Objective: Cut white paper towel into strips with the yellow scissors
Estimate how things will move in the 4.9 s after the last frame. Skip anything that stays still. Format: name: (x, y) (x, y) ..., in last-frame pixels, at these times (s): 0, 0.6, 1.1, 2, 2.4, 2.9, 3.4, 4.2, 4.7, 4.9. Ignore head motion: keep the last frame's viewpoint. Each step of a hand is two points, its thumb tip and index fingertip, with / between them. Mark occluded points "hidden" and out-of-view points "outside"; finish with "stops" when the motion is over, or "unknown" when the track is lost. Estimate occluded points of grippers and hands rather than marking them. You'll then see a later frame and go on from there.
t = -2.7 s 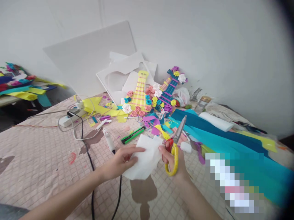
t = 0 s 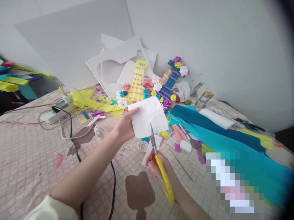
white paper towel sheet: (148, 118) (148, 118) (148, 117) (148, 117) (149, 118) (150, 118) (153, 120) (153, 120) stops
left hand: (139, 109)/(147, 108) (140, 110)/(148, 108) (140, 110)/(149, 108) (140, 110)/(149, 108) (142, 111)/(151, 110) (142, 112)/(153, 111) (145, 114)/(154, 113) (146, 116)/(155, 117) (148, 117)/(155, 119) (148, 117)/(155, 120)

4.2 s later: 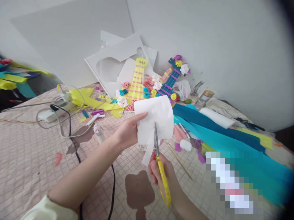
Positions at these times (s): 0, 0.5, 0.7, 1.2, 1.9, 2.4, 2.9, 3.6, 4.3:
yellow and red scissors: (158, 159) (159, 159) (159, 159) (162, 161) (165, 161) (165, 161) (165, 160) stops
white paper towel sheet: (154, 119) (155, 119) (156, 119) (158, 123) (162, 127) stops
left hand: (147, 115)/(155, 116) (148, 116)/(155, 118) (148, 116)/(156, 119) (152, 119)/(159, 123) (159, 125)/(168, 125) (158, 126)/(167, 125) (159, 124)/(169, 124) (154, 119)/(165, 124) (154, 120)/(165, 124)
right hand: (151, 158)/(153, 167) (150, 158)/(151, 166) (151, 159)/(151, 165) (154, 162)/(152, 165) (156, 160)/(153, 161) (153, 162)/(154, 163) (155, 159)/(155, 162) (156, 158)/(154, 164) (156, 159)/(155, 168)

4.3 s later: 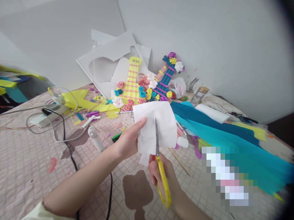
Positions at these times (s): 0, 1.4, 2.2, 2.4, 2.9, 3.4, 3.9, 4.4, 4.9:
yellow and red scissors: (158, 159) (167, 163) (162, 159) (158, 157) (155, 151) stops
white paper towel sheet: (155, 126) (162, 129) (150, 121) (147, 119) (144, 120) (148, 122) stops
left hand: (147, 119)/(159, 123) (153, 140)/(164, 137) (139, 119)/(148, 117) (136, 117)/(146, 114) (133, 116)/(148, 112) (136, 111)/(148, 111) (138, 111)/(150, 113) stops
right hand: (151, 159)/(151, 167) (157, 168)/(154, 168) (152, 166)/(147, 158) (146, 162)/(147, 161) (143, 156)/(147, 158) (146, 150)/(144, 153) (144, 152)/(142, 150) (144, 153)/(140, 144) (142, 152)/(141, 150)

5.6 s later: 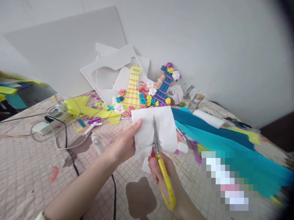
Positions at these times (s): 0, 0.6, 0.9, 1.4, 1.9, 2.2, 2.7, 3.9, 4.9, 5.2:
yellow and red scissors: (158, 156) (157, 157) (158, 158) (161, 158) (165, 158) (166, 158) (165, 157) (164, 158) (164, 158) (162, 156)
white paper towel sheet: (154, 130) (153, 130) (155, 131) (154, 129) (156, 133) (157, 133) (156, 134) (155, 136) stops
left hand: (143, 120)/(153, 121) (142, 120)/(151, 120) (144, 122)/(154, 125) (144, 123)/(155, 127) (151, 132)/(161, 143) (152, 131)/(165, 135) (153, 132)/(166, 138) (150, 127)/(161, 127) (151, 128)/(159, 124) (149, 128)/(158, 129)
right hand: (150, 156)/(150, 164) (149, 157)/(148, 166) (152, 156)/(148, 166) (154, 158)/(150, 162) (156, 156)/(152, 159) (154, 153)/(150, 157) (160, 157)/(154, 169) (159, 159)/(157, 173) (158, 157)/(161, 174) (156, 158)/(161, 175)

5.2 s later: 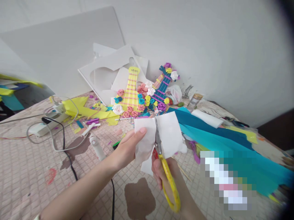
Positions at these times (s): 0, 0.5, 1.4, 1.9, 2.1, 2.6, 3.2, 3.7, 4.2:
yellow and red scissors: (161, 156) (167, 154) (225, 159) (227, 161) (227, 160) (229, 166) (193, 158) (179, 146) (190, 151)
white paper towel sheet: (151, 137) (141, 135) (153, 192) (153, 192) (153, 192) (153, 192) (153, 192) (148, 183) (151, 162)
white paper towel strip: hidden hidden (148, 141) (153, 152) (155, 157) (151, 180) (152, 182) (150, 176) (151, 156)
left hand: (147, 128)/(156, 129) (140, 120)/(148, 117) (156, 159)/(159, 153) (148, 142)/(149, 143) (157, 152)/(154, 152) (150, 162)/(152, 157) (149, 173)/(150, 168) (146, 171)/(149, 166) (148, 151)/(150, 151)
right hand: (154, 159)/(159, 176) (170, 148)/(161, 164) (202, 135)/(187, 146) (202, 134)/(188, 145) (202, 134)/(188, 145) (202, 135)/(187, 145) (180, 137)/(173, 147) (178, 136)/(172, 147) (183, 136)/(176, 147)

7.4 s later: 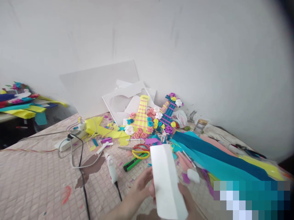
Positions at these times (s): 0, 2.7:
large folded white paper towel: (167, 180) (159, 177)
left hand: (153, 186)/(157, 170) (143, 170)/(144, 160)

